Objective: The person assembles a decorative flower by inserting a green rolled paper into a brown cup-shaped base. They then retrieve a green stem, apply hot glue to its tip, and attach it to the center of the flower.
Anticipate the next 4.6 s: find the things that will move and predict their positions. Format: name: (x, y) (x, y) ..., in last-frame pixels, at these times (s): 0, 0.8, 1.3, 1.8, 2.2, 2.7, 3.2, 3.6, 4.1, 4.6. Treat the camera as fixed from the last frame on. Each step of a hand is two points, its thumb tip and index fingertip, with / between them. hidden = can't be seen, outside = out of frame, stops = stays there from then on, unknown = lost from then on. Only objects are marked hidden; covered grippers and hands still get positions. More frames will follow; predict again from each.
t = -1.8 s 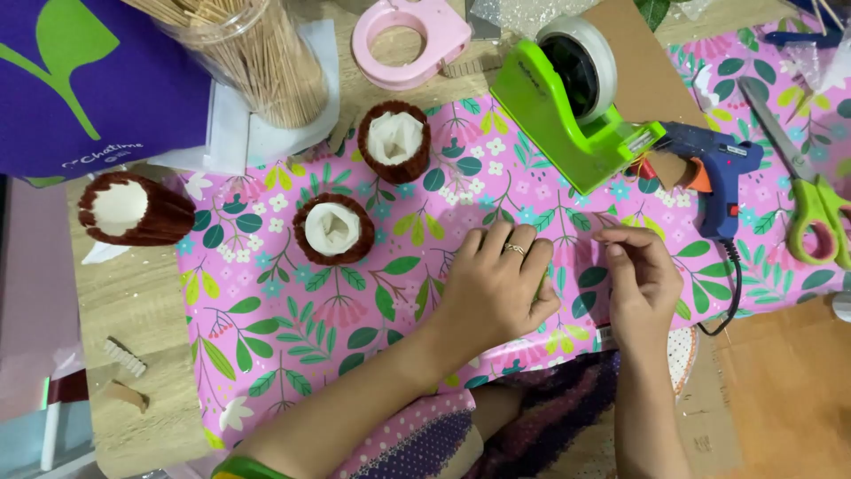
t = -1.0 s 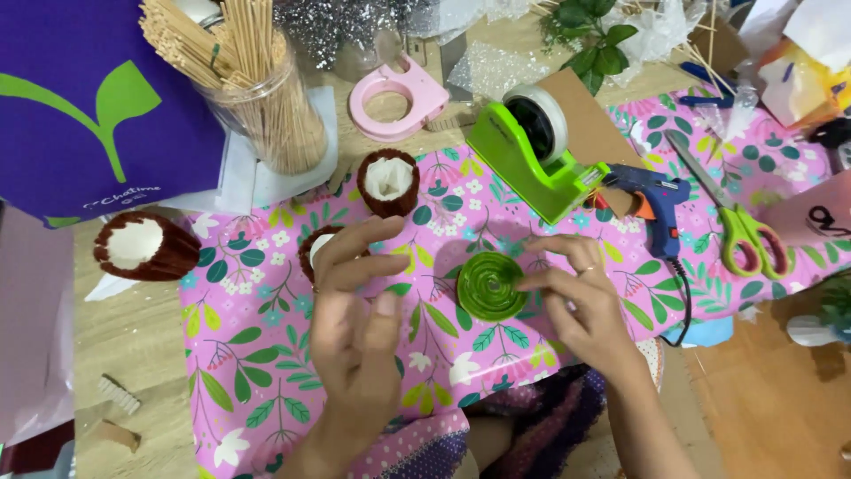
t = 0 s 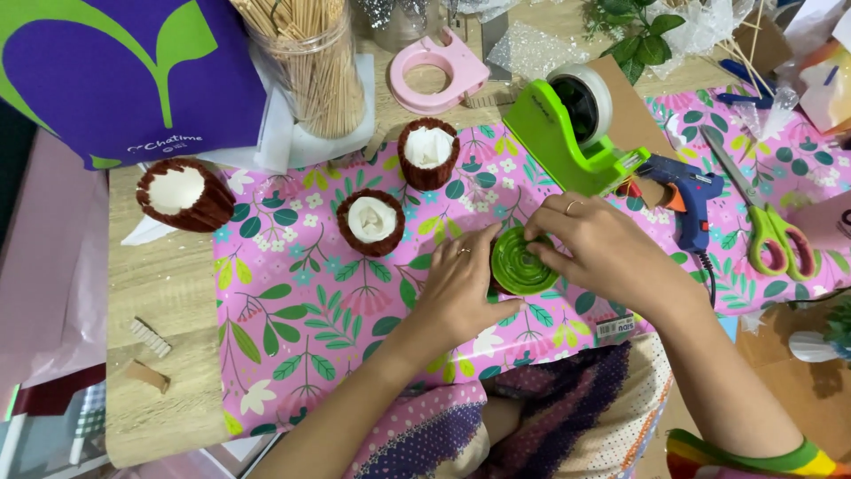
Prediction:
brown ribbed cup with green coiled top: (521, 262) (522, 263) (520, 266) (529, 265) (533, 274) (517, 292) (519, 298) (520, 298) (522, 286) (547, 293)
left hand: (521, 305)/(497, 224) (529, 300)/(508, 220) (533, 297)/(513, 225) (539, 297)/(515, 228) (551, 313)/(526, 242) (540, 329)/(509, 264) (535, 335)/(509, 236) (519, 344)/(469, 342) (542, 442)/(484, 413) (530, 433)/(488, 413)
right hand: (534, 248)/(530, 237) (532, 262)/(537, 250) (523, 258)/(539, 249) (564, 254)/(559, 245) (544, 307)/(548, 243) (529, 287)/(500, 224) (487, 249)/(511, 160) (480, 241)/(495, 173) (490, 241)/(531, 157) (554, 195)/(540, 161)

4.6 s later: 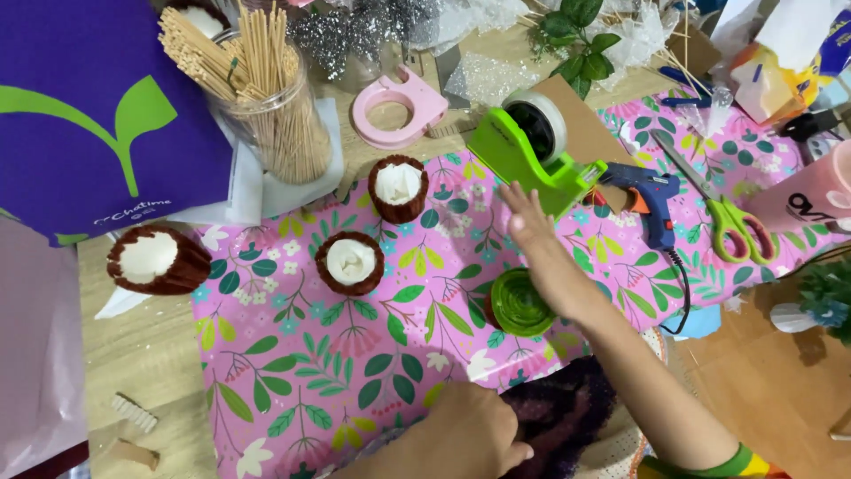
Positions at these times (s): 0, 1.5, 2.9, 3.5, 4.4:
brown ribbed cup with green coiled top: (520, 302) (520, 302) (520, 302) (537, 319) (575, 289)
left hand: (532, 451)/(489, 437) (649, 314)/(627, 206) (580, 249)/(519, 170) (514, 306)/(514, 300) (532, 306)/(538, 306)
right hand: (519, 222)/(504, 185) (620, 251)/(601, 236) (632, 260)/(618, 246) (567, 323)/(561, 338) (581, 320)/(605, 324)

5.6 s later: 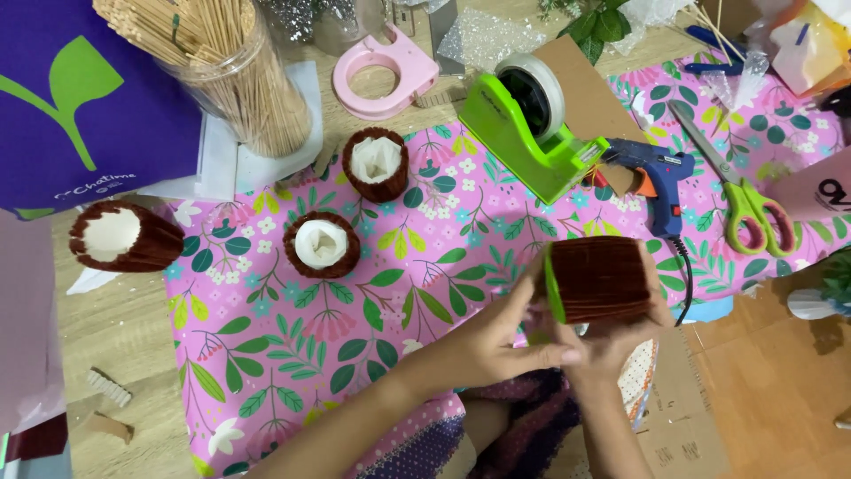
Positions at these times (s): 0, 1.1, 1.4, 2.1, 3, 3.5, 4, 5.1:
brown ribbed cup with green coiled top: (597, 281) (566, 263) (545, 272) (508, 307) (519, 306) (522, 293) (521, 289) (489, 305)
left hand: (573, 355)/(561, 238) (545, 314)/(502, 200) (552, 324)/(528, 230) (532, 336)/(525, 257) (491, 295)/(485, 281) (497, 298)/(480, 317) (494, 293)/(474, 310) (406, 334)/(413, 354)
right hand: (555, 317)/(640, 295) (558, 310)/(579, 254) (556, 322)/(562, 258) (479, 268)/(510, 179) (580, 274)/(573, 275) (554, 288)/(564, 331) (551, 285)/(559, 324) (406, 248)/(432, 248)

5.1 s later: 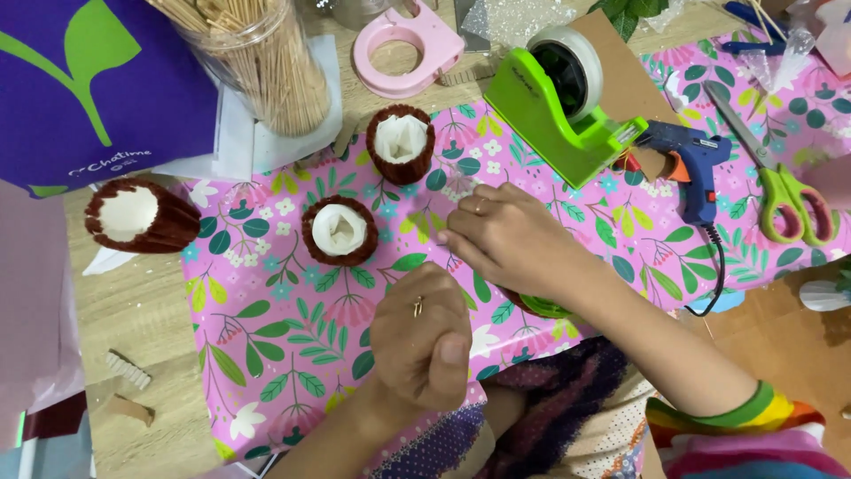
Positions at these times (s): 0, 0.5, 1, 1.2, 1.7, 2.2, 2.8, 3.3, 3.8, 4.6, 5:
brown ribbed cup with green coiled top: (537, 298) (537, 298) (555, 289) (554, 290) (554, 289) (564, 291) (559, 290) (546, 289) (556, 286) (556, 287) (555, 297)
left hand: (459, 333)/(458, 351) (457, 329)/(452, 352) (523, 284)/(503, 300) (536, 291)/(502, 314) (518, 284)/(501, 311) (537, 287)/(540, 252) (490, 265)/(499, 221) (481, 265)/(493, 226) (567, 359)/(550, 233) (571, 317)/(548, 255) (579, 335)/(552, 259)
right hand: (437, 238)/(463, 238) (434, 231)/(455, 243) (551, 228)/(556, 235) (567, 260)/(559, 250) (575, 259)/(566, 251) (617, 297)/(596, 298) (582, 321)/(576, 312) (563, 320)/(581, 319) (561, 315)/(578, 312) (585, 309)/(569, 297) (586, 317)/(564, 303)

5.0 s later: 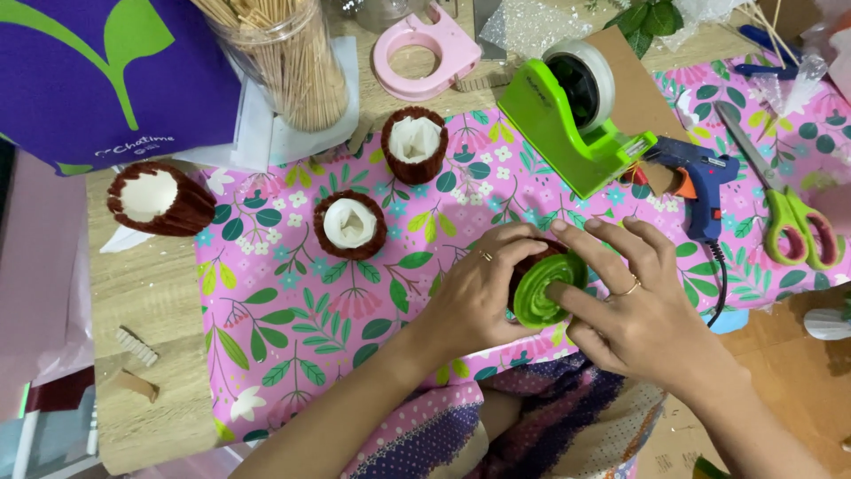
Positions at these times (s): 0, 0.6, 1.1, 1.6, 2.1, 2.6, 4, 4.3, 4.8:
left hand: (566, 322)/(544, 246) (564, 311)/(539, 243) (552, 302)/(537, 244) (565, 321)/(543, 242) (559, 331)/(543, 251) (555, 315)/(532, 239) (547, 288)/(553, 244) (556, 308)/(553, 246) (549, 301)/(534, 239)
right hand: (573, 305)/(554, 292) (554, 314)/(551, 295) (537, 317)/(544, 297) (547, 315)/(558, 312) (534, 336)/(552, 323) (531, 329)/(545, 296) (557, 281)/(550, 238) (567, 281)/(557, 241) (579, 280)/(577, 247)

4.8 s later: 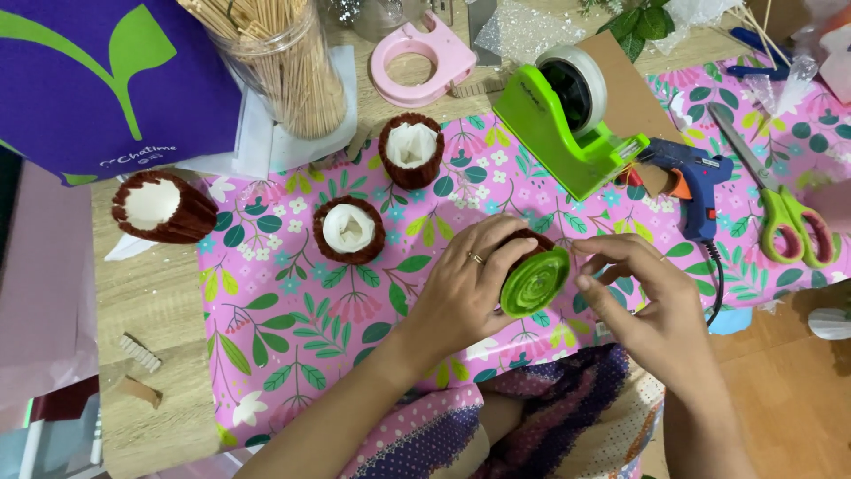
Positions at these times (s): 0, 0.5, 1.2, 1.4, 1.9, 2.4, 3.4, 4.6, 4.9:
brown ribbed cup with green coiled top: (532, 274) (544, 292) (538, 279) (537, 269) (538, 276) (514, 274) (520, 253) (506, 270) (510, 278)
left hand: (548, 300)/(532, 239) (559, 314)/(554, 271) (547, 323)/(516, 250) (540, 319)/(508, 239) (544, 300)/(524, 236) (494, 235)/(516, 243) (515, 278)/(499, 224) (525, 286)/(502, 220) (529, 284)/(511, 227)
right hand: (577, 279)/(575, 247) (583, 290)/(578, 284) (845, 267)/(820, 262) (684, 287)/(673, 245) (610, 269)/(534, 238) (616, 238)/(545, 164) (592, 244)/(544, 207) (528, 286)/(541, 237) (567, 259)/(565, 267)

